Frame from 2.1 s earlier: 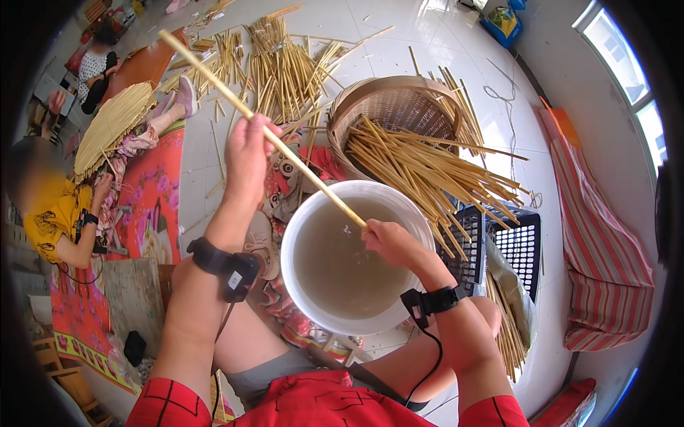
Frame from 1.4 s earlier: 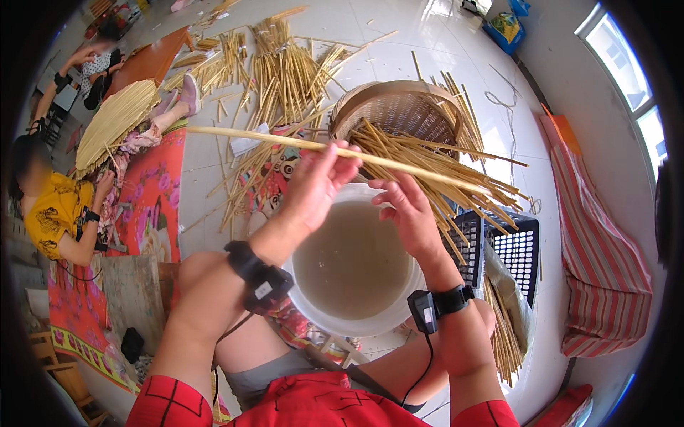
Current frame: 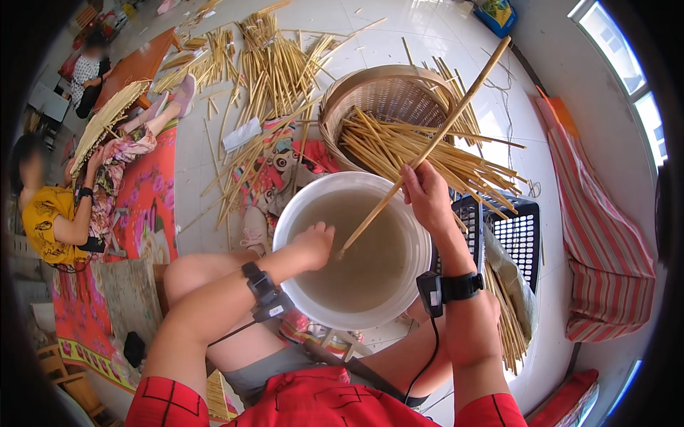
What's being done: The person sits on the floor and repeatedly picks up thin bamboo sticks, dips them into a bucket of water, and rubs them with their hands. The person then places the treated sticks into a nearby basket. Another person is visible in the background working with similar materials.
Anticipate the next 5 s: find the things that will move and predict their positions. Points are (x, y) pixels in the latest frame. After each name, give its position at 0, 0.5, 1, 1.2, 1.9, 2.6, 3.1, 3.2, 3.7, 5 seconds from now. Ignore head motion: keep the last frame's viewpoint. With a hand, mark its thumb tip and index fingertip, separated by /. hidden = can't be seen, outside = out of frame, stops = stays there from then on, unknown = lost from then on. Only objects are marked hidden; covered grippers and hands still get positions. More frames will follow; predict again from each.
thin bamboo stick: (417, 163) (400, 162) (434, 172) (428, 176) (407, 189) (402, 186) (400, 178) (403, 183) (404, 176) (424, 164)
left hand: (326, 250)/(330, 231) (339, 272)/(345, 260) (363, 249)/(377, 239) (368, 244)/(382, 239) (373, 245)/(389, 225) (370, 232)/(386, 221) (361, 226)/(374, 233) (368, 226)/(385, 222) (360, 216)/(357, 244) (323, 245)/(323, 234)
right hand: (403, 167)/(403, 175) (385, 197)/(387, 203) (441, 155)/(433, 168) (445, 150)/(433, 165) (429, 151)/(420, 166) (418, 153)/(412, 167) (407, 158)/(405, 171) (417, 153)/(413, 166) (411, 154)/(406, 170) (409, 171)/(409, 178)

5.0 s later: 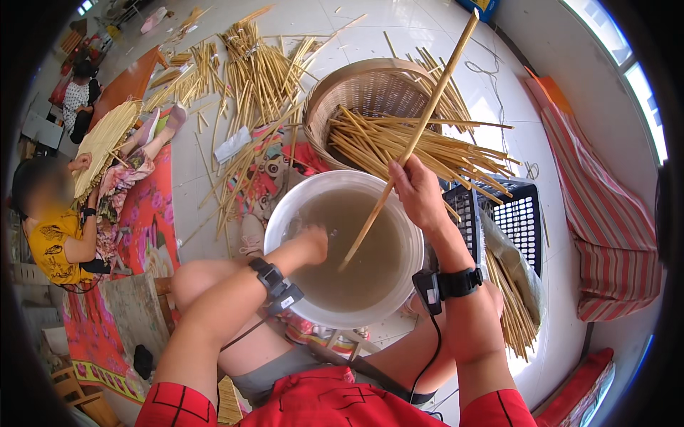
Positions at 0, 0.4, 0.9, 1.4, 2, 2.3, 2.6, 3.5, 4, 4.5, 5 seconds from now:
thin bamboo stick: (407, 156) (381, 167) (416, 158) (400, 155) (396, 178) (388, 176) (388, 177) (407, 162) (385, 170) (411, 166) (408, 165)
left hand: (319, 246)/(319, 235) (362, 200)/(374, 217) (352, 249)/(343, 254) (330, 251)/(331, 233) (360, 229)/(377, 234) (355, 223)/(358, 243) (359, 228)/(371, 232) (325, 226)/(318, 221) (361, 209)/(371, 225) (361, 259)/(380, 249) (357, 279)/(379, 247)
right hand: (391, 164)/(394, 172) (371, 174)/(370, 187) (408, 150)/(408, 161) (389, 169)/(394, 173) (414, 146)/(402, 155) (402, 146)/(393, 159) (405, 144)/(395, 156) (396, 157)/(397, 169) (375, 167)/(374, 184) (418, 139)/(413, 161) (415, 137)/(410, 159)

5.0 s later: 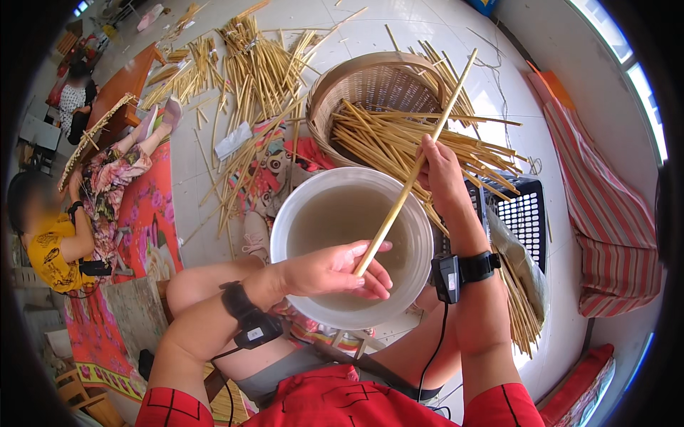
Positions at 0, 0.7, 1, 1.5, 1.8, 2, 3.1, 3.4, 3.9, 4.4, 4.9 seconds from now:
thin bamboo stick: (420, 162) (417, 162) (405, 162) (392, 163) (398, 168) (408, 169) (391, 170) (386, 168) (386, 169) (387, 166) (391, 168)
left hand: (369, 280)/(390, 247) (336, 219)/(330, 206) (360, 225)/(367, 231) (366, 205)/(379, 213) (370, 222)/(377, 218) (368, 226)/(374, 216) (369, 216)/(381, 219) (377, 226)/(386, 212) (371, 223)/(385, 215) (371, 222)/(385, 216) (358, 225)/(366, 207)
right hand: (426, 133)/(421, 155) (414, 142)/(412, 164) (396, 160)/(394, 178) (371, 187)/(367, 193) (405, 148)/(398, 158) (418, 142)/(411, 153) (384, 175)/(387, 185) (380, 174)/(383, 183) (379, 172)/(380, 182) (379, 169)/(380, 179) (387, 167)/(388, 176)

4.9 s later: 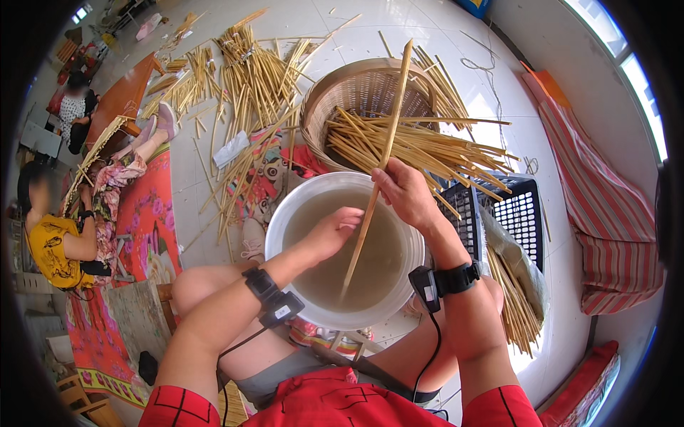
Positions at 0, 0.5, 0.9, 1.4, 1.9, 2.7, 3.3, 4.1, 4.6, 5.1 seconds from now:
thin bamboo stick: (381, 172) (381, 174) (384, 171) (397, 176) (425, 163) (475, 140) hidden hidden hidden hidden
left hand: (351, 228)/(359, 211) (361, 216)/(375, 218) (368, 220)/(372, 227) (363, 225)/(373, 233) (366, 240)/(359, 247) (339, 266)/(332, 263) (334, 250)/(336, 247) (319, 243)/(339, 219) (295, 256)/(309, 238) (292, 235)/(305, 227)
right hand: (375, 172)/(378, 180) (374, 178)/(374, 186) (385, 168)/(385, 176) (409, 149)/(396, 163) (436, 140)/(425, 156) (458, 138)/(456, 141) (392, 174)/(391, 172) (358, 221)/(350, 195) (532, 263)/(530, 256) (525, 356)/(523, 357)

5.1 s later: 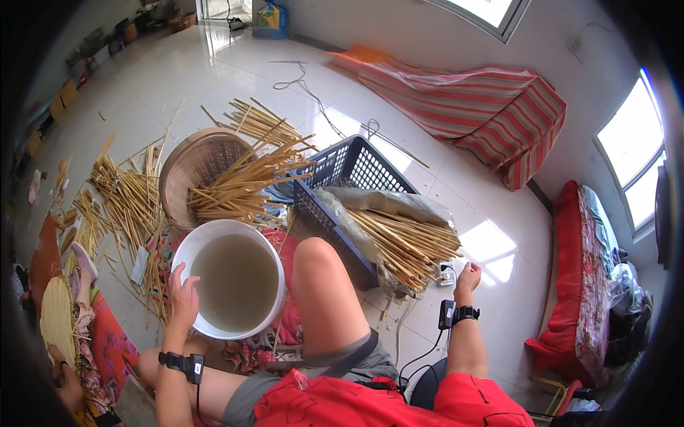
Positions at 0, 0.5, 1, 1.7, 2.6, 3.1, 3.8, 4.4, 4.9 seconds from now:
thin bamboo stick: hidden hidden hidden hidden hidden hidden (400, 192) (207, 177) (242, 165)
left hand: (192, 291)/(196, 280) (216, 301)/(213, 293) (218, 300)/(214, 296) (216, 300)/(213, 299) (216, 302)/(213, 300) (217, 302)/(215, 301) (220, 300)/(217, 295) (230, 295)/(239, 288) (230, 271)/(230, 266)
right hand: (468, 261)/(470, 263) (465, 253)/(461, 256) (454, 255)/(453, 258) (417, 269)/(412, 271) (398, 247)/(399, 249) (424, 264)/(426, 264) (411, 277)/(411, 282) (226, 262)/(228, 265) (222, 197)/(227, 206)

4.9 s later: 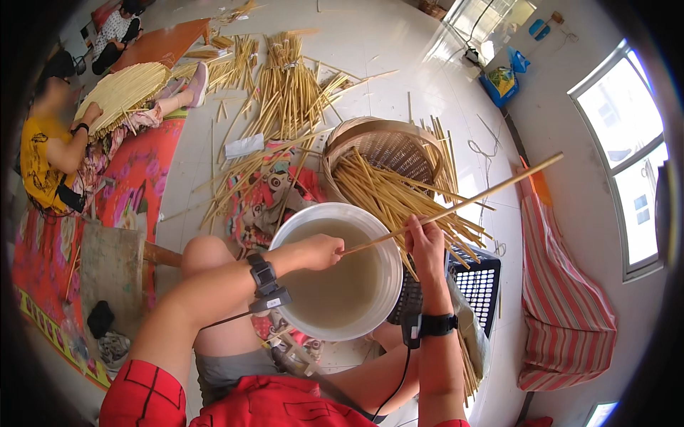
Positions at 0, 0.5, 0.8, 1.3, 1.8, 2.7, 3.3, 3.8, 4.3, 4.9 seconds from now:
thin bamboo stick: (449, 210) (459, 229) (438, 218) (434, 215) (427, 211) (426, 207) (416, 210) (404, 208) (432, 215) (401, 219)
left hand: (338, 261)/(339, 255) (314, 262)/(317, 240) (350, 265)/(358, 262) (365, 263)/(365, 275) (370, 254)/(371, 266) (366, 255)/(372, 260) (353, 246)/(350, 245) (361, 246)/(364, 255) (366, 267)/(362, 279) (371, 255)/(379, 259)
right hand: (414, 216)/(407, 225) (393, 233)/(393, 236) (395, 232)/(390, 239) (423, 216)/(415, 225) (410, 216)/(403, 225) (407, 217)/(399, 226) (394, 226)/(391, 232) (370, 238)/(366, 243) (435, 208)/(420, 223) (395, 217)/(385, 233)

